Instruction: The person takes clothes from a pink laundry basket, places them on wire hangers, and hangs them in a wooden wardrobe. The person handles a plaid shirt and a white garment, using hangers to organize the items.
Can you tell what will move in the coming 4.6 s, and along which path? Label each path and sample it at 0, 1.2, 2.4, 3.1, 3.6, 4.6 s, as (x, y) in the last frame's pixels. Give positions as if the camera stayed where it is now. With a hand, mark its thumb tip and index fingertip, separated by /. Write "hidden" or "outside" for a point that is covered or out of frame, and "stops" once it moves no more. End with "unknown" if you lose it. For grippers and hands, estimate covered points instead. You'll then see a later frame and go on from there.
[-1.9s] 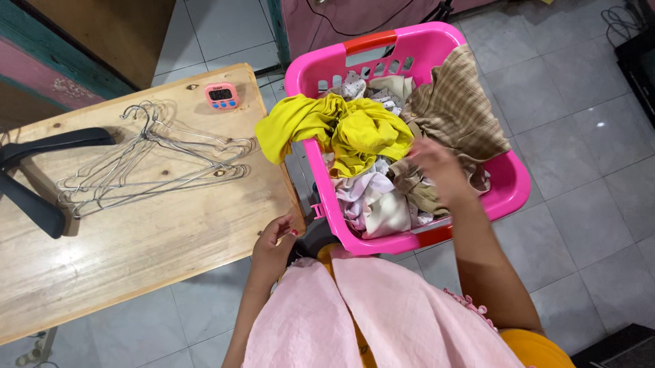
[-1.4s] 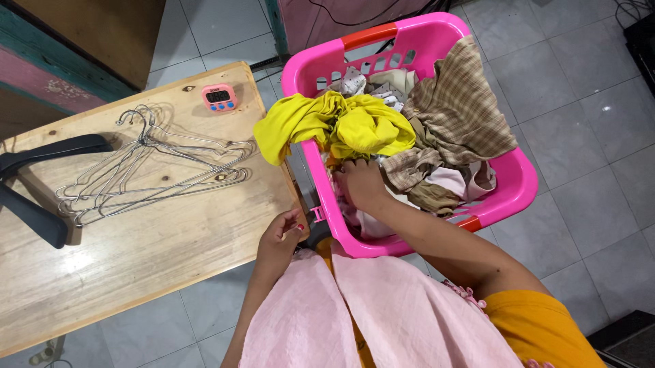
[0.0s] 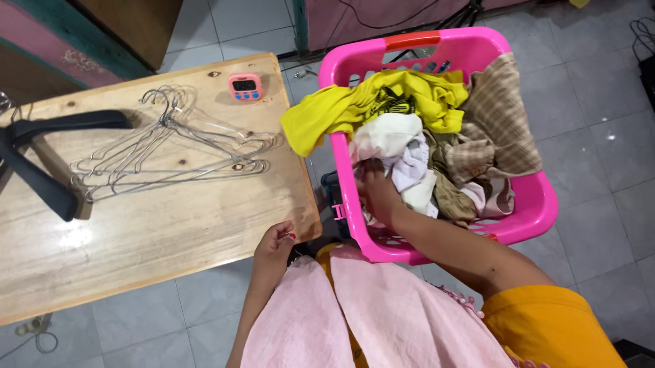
yellow garment: (368, 105) (336, 108) stops
brown plaid shirt: (496, 123) (519, 96) (479, 120) hidden hidden hidden
cream garment: (387, 138) (419, 104) (418, 167) (430, 105) (426, 105) (395, 92)
olive khaki garment: (450, 194) (450, 194) (450, 194) (450, 194) (432, 203) (459, 162)
pale pink buttoned shirt: hidden (393, 173) (393, 173) (393, 173) (393, 173) (434, 102)
left hand: (290, 238)/(291, 225) (306, 222)/(307, 209) (312, 219)/(314, 207) (320, 213)/(322, 199) (303, 226)/(306, 212) (292, 228)/(293, 216)
right hand: (363, 195)/(356, 174) (493, 146)/(519, 114) (427, 213)/(432, 208) (462, 133)/(472, 106) (411, 169)/(419, 151) (506, 110)/(518, 91)

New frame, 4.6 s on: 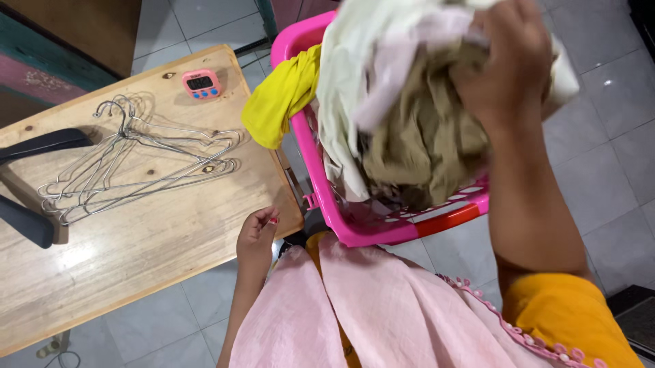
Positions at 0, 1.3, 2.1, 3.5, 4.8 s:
pink laundry basket: (394, 128) (394, 128) (394, 128) (394, 128) (371, 138)
cream garment: (353, 61) (481, 78) (481, 78) (476, 31) (452, 20)
olive khaki garment: (425, 128) (401, 114) (401, 114) (376, 107) (353, 37)
pale pink buttoned shirt: (394, 66) (373, 46) (373, 46) (345, 39) (320, 70)
off-white trousers: hidden hidden hidden (435, 198) (369, 128)
white dotted garment: hidden (456, 140) (456, 140) (446, 79) (387, 27)
left hand: (273, 219)/(273, 207) (270, 235)/(271, 224) (274, 236)/(275, 223) (358, 108)/(354, 94) (358, 110)/(360, 91)
right hand: (470, 63)/(479, 40) (387, 208)/(387, 198) (383, 194)/(392, 191) (472, 218)/(471, 227) (388, 62)/(386, 38)

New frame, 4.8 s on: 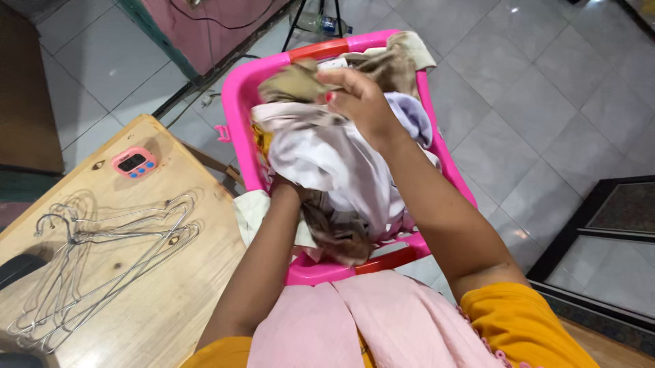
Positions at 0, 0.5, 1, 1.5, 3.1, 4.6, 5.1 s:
pink laundry basket: (343, 164) (340, 157) (333, 159) (359, 170) (386, 205) stops
olive khaki garment: (292, 84) (244, 208) stops
off-white trousers: (338, 164) (350, 158) (350, 158) (350, 158) (377, 181) (348, 103) (329, 177)
left hand: (321, 144)/(316, 125) (255, 154)/(236, 153) (259, 190)/(246, 196) (297, 207)/(290, 214) (335, 259)/(301, 251) (397, 261)/(366, 244) (302, 279)/(288, 284)
right hand: (332, 98)/(322, 77) (437, 156)/(453, 151) (421, 124)/(435, 124) (437, 109)/(458, 107) (399, 135)/(401, 128) outside (370, 145)/(357, 137)

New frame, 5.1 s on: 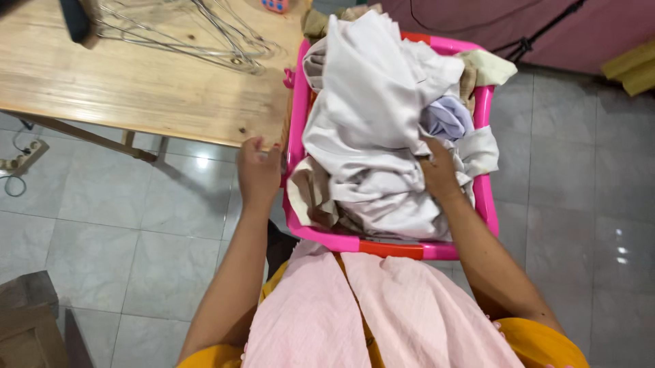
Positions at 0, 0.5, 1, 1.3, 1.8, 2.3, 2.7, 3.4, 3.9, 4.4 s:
pink laundry basket: (391, 148) (391, 148) (391, 148) (391, 148) (382, 161) (384, 193) (335, 235) (335, 235) (416, 150) (400, 159)
off-white trousers: (374, 128) (388, 142) (425, 100) (572, 91) (539, 136) (423, 22) (201, 52) (155, 246) (257, 213) (287, 207)
left hand: (283, 150)/(271, 143) (314, 161)/(299, 145) (465, 156)/(445, 96) (551, 116)/(552, 53) (306, 154)/(268, 122) (302, 186)/(286, 161) (188, 207)/(110, 175) outside/(12, 239) (285, 196)/(289, 198) (305, 193)/(309, 203)
right hand: (419, 153)/(418, 138) (443, 155)/(441, 140) (431, 207)/(491, 134) (435, 171)/(454, 113) (573, 140)/(602, 50) outside (76, 3)/outside (278, 185)/(271, 171) (492, 199)/(520, 199) (480, 208)/(489, 212)

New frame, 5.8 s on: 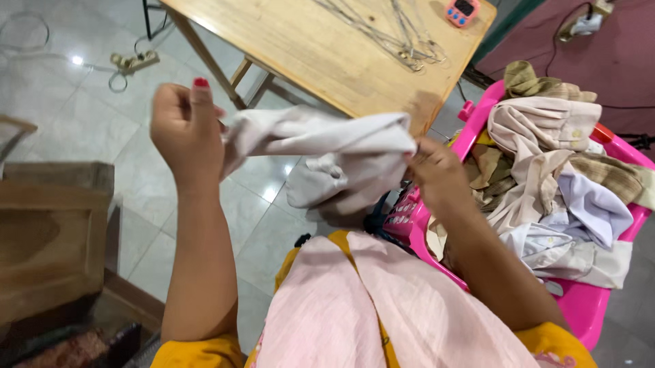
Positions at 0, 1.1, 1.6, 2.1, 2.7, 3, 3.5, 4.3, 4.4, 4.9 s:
off-white trousers: (327, 153) (294, 151) (212, 212) (230, 204) (300, 197) (336, 193) (302, 190) (237, 209) (238, 208) (250, 206)
left hand: (199, 85)/(202, 109) (194, 196)/(197, 190) (190, 203)/(186, 190) (203, 191)/(183, 179) (279, 216)/(281, 203) (276, 216)/(279, 202) (277, 241)/(286, 229) (265, 202)/(269, 211) (266, 202)/(270, 212) (263, 202)/(261, 205)
right hand: (402, 157)/(392, 154) (445, 45)/(410, 31) (269, 202)/(272, 156) (251, 170)/(245, 168) (330, 156)/(317, 148) (396, 139)/(380, 134) (335, 133)/(333, 140) (262, 216)/(268, 202) (263, 216)/(268, 204) (282, 201)/(284, 202)

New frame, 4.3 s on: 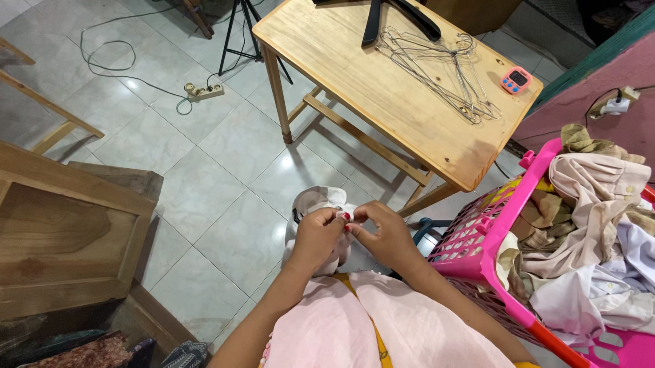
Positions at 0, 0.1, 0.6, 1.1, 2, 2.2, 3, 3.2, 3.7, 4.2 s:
off-white trousers: (322, 220) (323, 220) (330, 219) (331, 224) (332, 220) (329, 206) (367, 125) (370, 115) stops
wire hanger: (438, 77) (438, 77) (438, 77) (438, 77) (438, 77) (438, 77) (438, 77) (457, 77) (455, 80) (449, 80)
left hand: (345, 217)/(347, 227) (345, 218)/(347, 227) (348, 217)/(342, 220) (342, 224)/(343, 224) (309, 260)/(302, 254) (276, 218)/(281, 224) (350, 112)/(356, 107) (351, 100)/(355, 98) (352, 97)/(354, 95) (353, 105)/(353, 101)
right hand: (349, 228)/(355, 217) (349, 228)/(354, 218) (358, 220)/(358, 220) (355, 223)/(355, 225) (373, 198)/(367, 200) (387, 177)/(383, 175) (466, 95)/(472, 90) (472, 92)/(479, 86) (471, 91)/(472, 89) (463, 91)/(463, 85)

